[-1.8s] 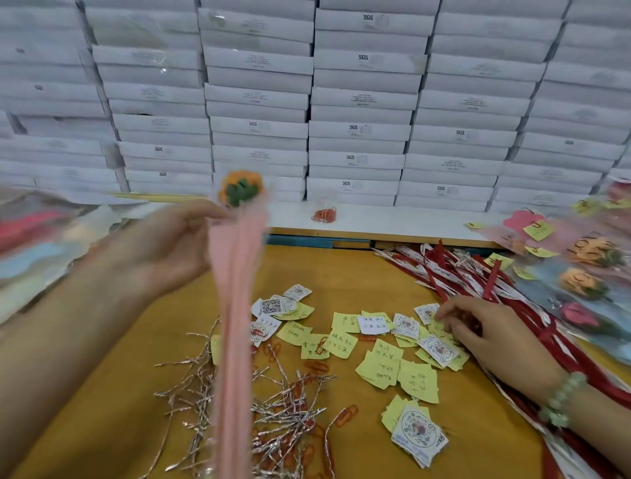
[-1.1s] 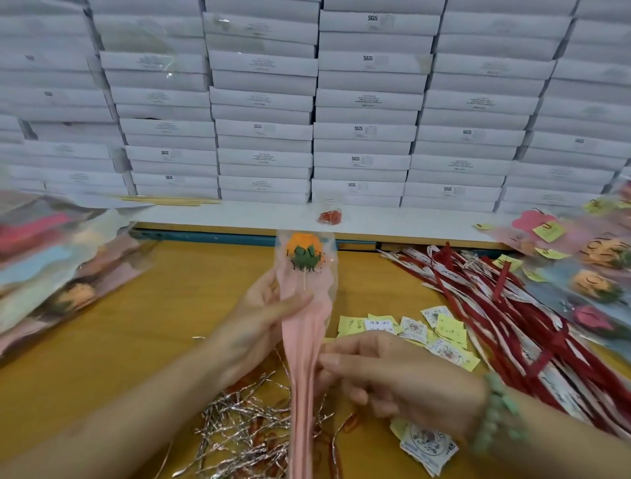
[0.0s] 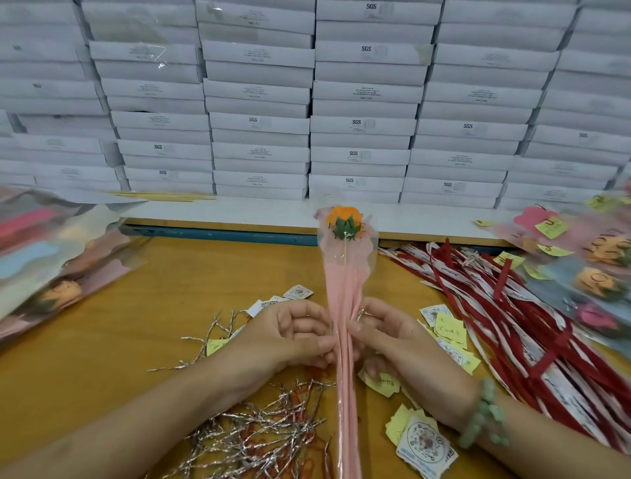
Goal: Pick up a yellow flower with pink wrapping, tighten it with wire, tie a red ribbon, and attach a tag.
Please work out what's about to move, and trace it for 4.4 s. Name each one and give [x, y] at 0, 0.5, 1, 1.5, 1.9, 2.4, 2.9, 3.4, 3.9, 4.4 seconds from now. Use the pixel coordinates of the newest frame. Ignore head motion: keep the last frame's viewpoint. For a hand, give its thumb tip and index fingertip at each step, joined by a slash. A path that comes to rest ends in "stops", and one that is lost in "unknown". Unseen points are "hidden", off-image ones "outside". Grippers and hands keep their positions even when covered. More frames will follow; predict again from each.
yellow-orange flower in pink wrapping: [344, 331] [342, 331] [336, 329] [331, 329] stops
silver wire twist tie: hidden hidden hidden hidden hidden hidden hidden [314, 366] [334, 324] [321, 327]
left hand: [339, 347]/[341, 328] [339, 354]/[339, 338] [337, 353]/[336, 333] [334, 351]/[338, 317] [336, 351]/[342, 317] [332, 356]/[344, 314] [335, 345]/[341, 311] [336, 349]/[348, 308] [333, 343]/[343, 307] [333, 342]/[341, 305]
right hand: [343, 327]/[330, 313] [344, 335]/[332, 322] [342, 334]/[328, 317] [338, 348]/[330, 332] [334, 349]/[341, 329] [299, 387]/[297, 389] [295, 440]/[296, 447] [320, 348]/[316, 334] [342, 328]/[349, 314] [338, 341]/[335, 335]

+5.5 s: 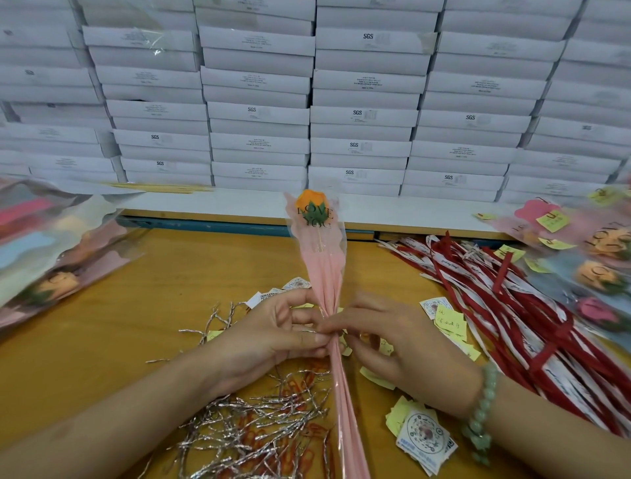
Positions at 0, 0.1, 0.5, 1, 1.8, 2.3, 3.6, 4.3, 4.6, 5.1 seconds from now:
silver wire twist tie: [321, 333] [320, 333] [333, 328] [337, 321] [331, 330] [333, 328] [333, 331] [329, 330] [331, 327] [333, 323]
left hand: [331, 343]/[343, 308] [330, 345]/[340, 310] [325, 337]/[330, 304] [330, 336]/[338, 306] [335, 338]/[333, 310] [328, 324]/[336, 308] [339, 323]/[341, 316] [331, 319]/[338, 310] stops
right hand: [345, 334]/[316, 325] [347, 333]/[318, 328] [349, 325]/[317, 319] [344, 328]/[340, 304] [336, 343]/[327, 329] [338, 340]/[329, 326] [334, 344]/[334, 330] [334, 338]/[340, 328] [336, 334]/[340, 328] [342, 326]/[338, 321]

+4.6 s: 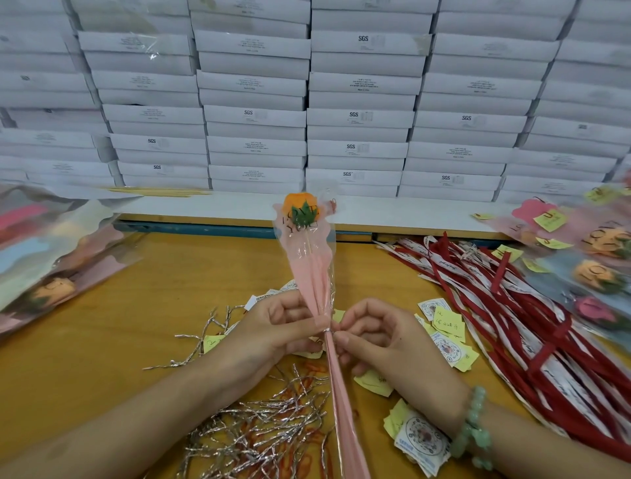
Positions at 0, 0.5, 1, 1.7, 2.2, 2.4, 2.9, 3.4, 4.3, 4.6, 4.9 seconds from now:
silver wire twist tie: [328, 330] [331, 326] [329, 326] [328, 331] [330, 343] [332, 343] [333, 336] [331, 333] stops
left hand: [331, 322]/[336, 310] [328, 323]/[333, 311] [327, 322]/[334, 314] [330, 323]/[336, 323] [331, 328]/[335, 327] [331, 328]/[338, 326] [328, 325]/[337, 324] [320, 320]/[336, 314] stops
right hand: [334, 337]/[338, 331] [340, 329]/[336, 324] [335, 340]/[334, 326] [341, 337]/[334, 335] [333, 356]/[334, 352] [333, 343]/[334, 349] [334, 331]/[345, 331] [330, 342]/[332, 330] [330, 346]/[320, 361] [320, 348]/[317, 365] [322, 343]/[323, 365]

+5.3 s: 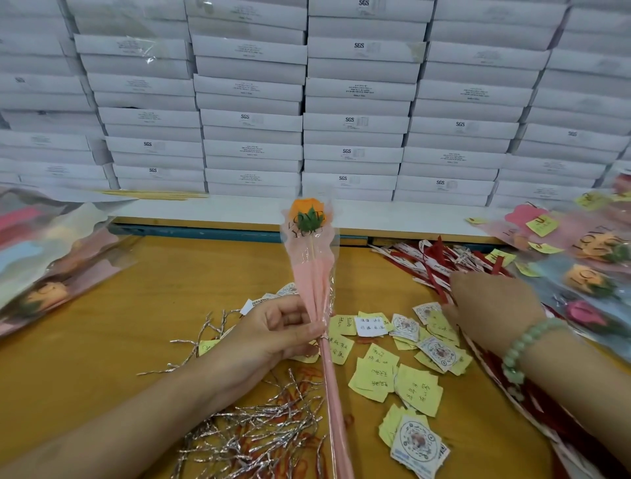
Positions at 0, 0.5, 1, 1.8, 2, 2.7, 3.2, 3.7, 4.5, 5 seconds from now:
yellow-orange flower in pink wrapping: [322, 333] [323, 332] [329, 322] [318, 353] stops
silver wire twist tie: [324, 337] [324, 337] [331, 325] [321, 360] stops
red ribbon: hidden hidden [415, 308] [360, 377] [375, 384] [366, 388] [335, 381] [318, 369] [332, 379] [339, 368]
red ribbon: hidden hidden [453, 290] [380, 321] [419, 318] [469, 305] [469, 311] stops
left hand: [329, 328]/[333, 314] [330, 330]/[335, 314] [332, 319]/[341, 296] [303, 331]/[312, 334] [303, 335]/[309, 332] [288, 323]/[295, 324] [296, 294]/[295, 291] [235, 215]/[256, 202] [309, 277]/[323, 212] [344, 338]/[359, 323]
right hand: [435, 291]/[449, 287] [428, 254]/[433, 258] [336, 328]/[316, 325] [394, 309]/[382, 299] [436, 300]/[435, 296] [477, 271]/[477, 273] [346, 391]/[348, 377] [362, 328]/[369, 333] [437, 340]/[440, 339] [328, 255]/[297, 244]

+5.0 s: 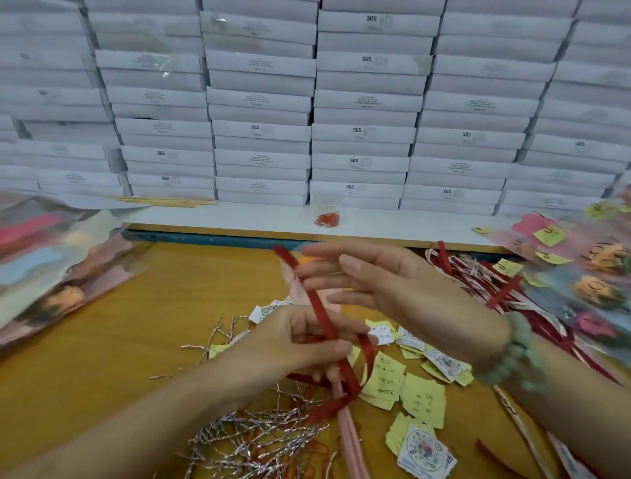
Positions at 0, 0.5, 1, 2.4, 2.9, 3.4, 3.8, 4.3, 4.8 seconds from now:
red ribbon: [347, 375] [341, 358] [334, 333] [339, 339] [337, 324] [330, 362] [331, 363] [332, 363] [334, 351]
left hand: [352, 346]/[366, 332] [319, 318]/[324, 315] [317, 326]/[318, 320] [335, 346]/[336, 335] [327, 316]/[338, 324] [286, 361]/[271, 370] unknown
right hand: [337, 264]/[307, 253] [334, 337]/[335, 312] [362, 314]/[354, 295] [341, 329]/[334, 303] [374, 295]/[367, 292] [389, 321]/[374, 314] [399, 318]/[377, 312] [351, 351]/[353, 354] [348, 350]/[347, 348]

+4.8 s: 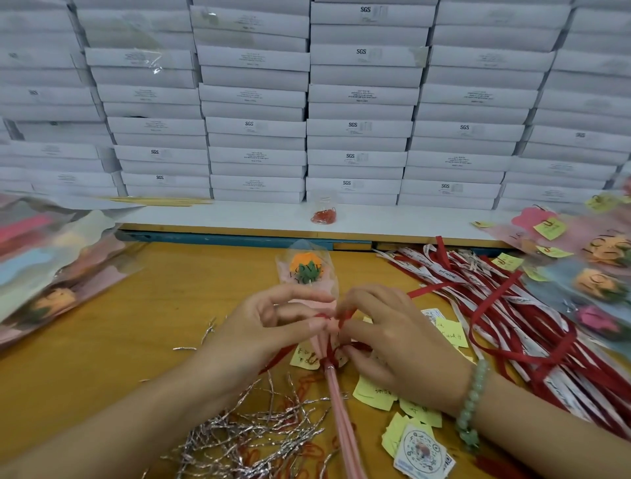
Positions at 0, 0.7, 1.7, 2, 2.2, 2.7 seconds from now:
red ribbon: [328, 351] [327, 346] [315, 344] [317, 344] [319, 343] [324, 349]
left hand: [326, 330]/[335, 303] [321, 346]/[339, 338] [319, 337]/[320, 331] [321, 341]/[322, 339] [321, 344]/[322, 340] [330, 355]/[327, 345]
right hand: [343, 349]/[343, 347] [341, 318]/[338, 323] [320, 345]/[323, 340] [323, 339]/[329, 347] [327, 331]/[332, 342] [321, 358]/[333, 340]

